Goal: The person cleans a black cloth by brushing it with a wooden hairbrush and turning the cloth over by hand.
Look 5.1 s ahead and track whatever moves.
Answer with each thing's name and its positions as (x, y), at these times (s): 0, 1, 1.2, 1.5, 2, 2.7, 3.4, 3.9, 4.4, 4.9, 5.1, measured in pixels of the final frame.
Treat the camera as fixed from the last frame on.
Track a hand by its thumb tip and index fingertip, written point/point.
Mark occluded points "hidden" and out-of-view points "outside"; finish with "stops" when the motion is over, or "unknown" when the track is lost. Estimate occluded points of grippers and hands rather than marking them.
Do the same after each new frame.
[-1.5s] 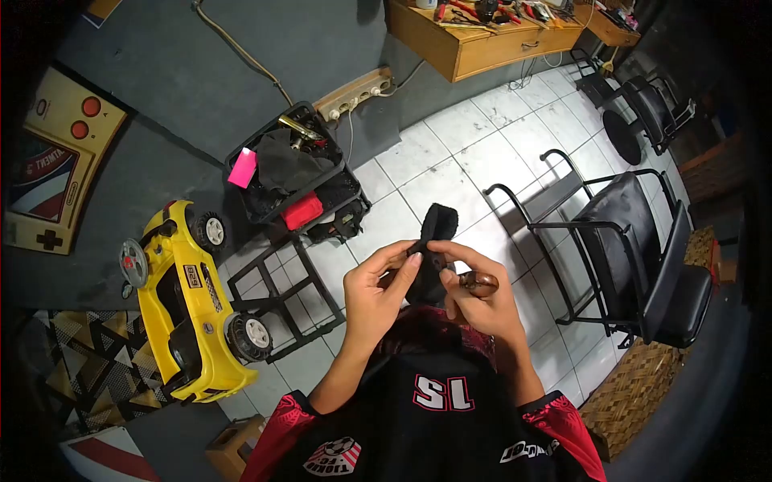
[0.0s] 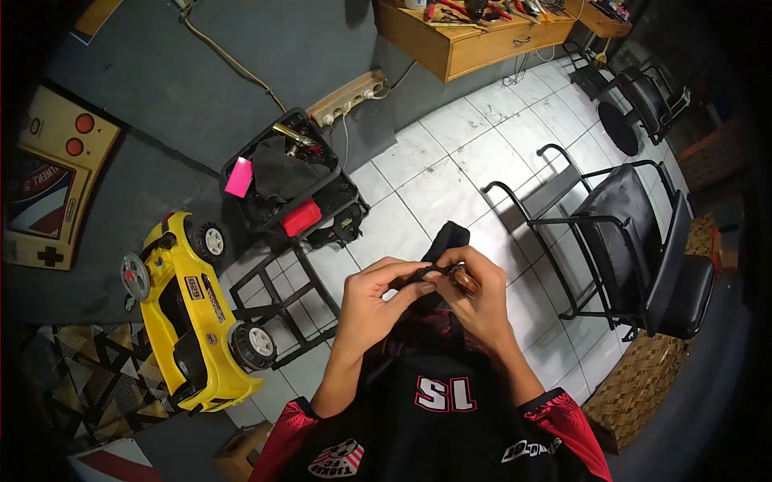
black cloth: (437, 263) (425, 253) (428, 270) (430, 355) (414, 309) (414, 317) (426, 240) (432, 251) (411, 229) (404, 240) (417, 249)
brown wooden hairbrush: (464, 283) (522, 256) (533, 275) (535, 405) (495, 332) (477, 318) (488, 241) (535, 200) (512, 274) (497, 282) (500, 247)
left hand: (422, 287)/(426, 266) (356, 236)/(359, 224) (358, 253)/(365, 242) (370, 399)/(382, 389) (365, 314)/(362, 299) (391, 322)/(371, 296) (384, 258)/(375, 233) (360, 200)/(399, 196) (347, 244)/(377, 210) (319, 239)/(366, 216) (354, 252)/(383, 231)
right hand: (428, 279)/(444, 264) (486, 257)/(499, 240) (491, 288)/(494, 261) (514, 416)/(489, 397) (462, 337)/(477, 334) (452, 313)/(455, 288) (468, 246)/(471, 225) (508, 188)/(495, 186) (490, 247)/(489, 244) (475, 259)/(469, 220) (474, 245)/(459, 231)

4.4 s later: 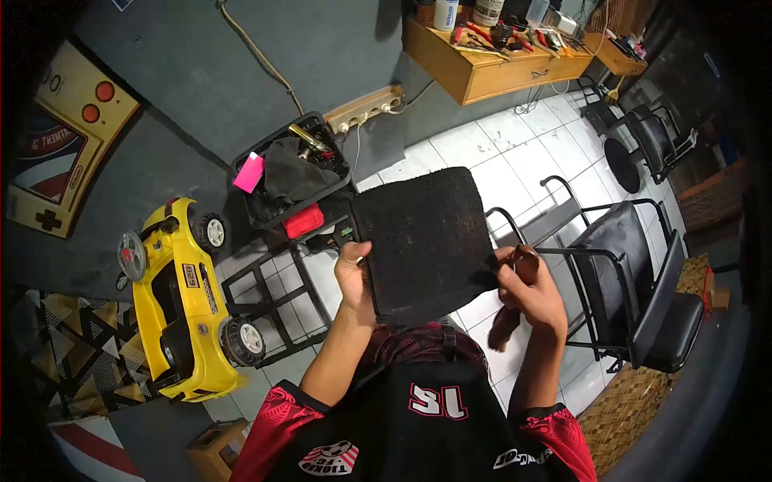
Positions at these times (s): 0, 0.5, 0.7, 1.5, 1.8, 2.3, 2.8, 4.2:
black cloth: (425, 243) (416, 254) (426, 264) (393, 228) (412, 259) (350, 288) (298, 296) (348, 207)
brown wooden hairbrush: (513, 295) (499, 301) (503, 269) (465, 310) (451, 310) (426, 310) (362, 316) (420, 214)
left hand: (363, 251)/(395, 222) (334, 243)/(383, 227) (367, 259)/(396, 243) (379, 294)/(411, 260) (396, 342)/(425, 317) (305, 265)/(305, 251) (258, 250)/(260, 240) (308, 203)/(325, 198)
right hand: (496, 268)/(494, 265) (481, 278)/(477, 242) (480, 265)/(465, 251) (502, 255)/(445, 249) (487, 309)/(455, 241) (390, 334)/(388, 259) (336, 345)/(326, 262) (391, 185)/(396, 189)

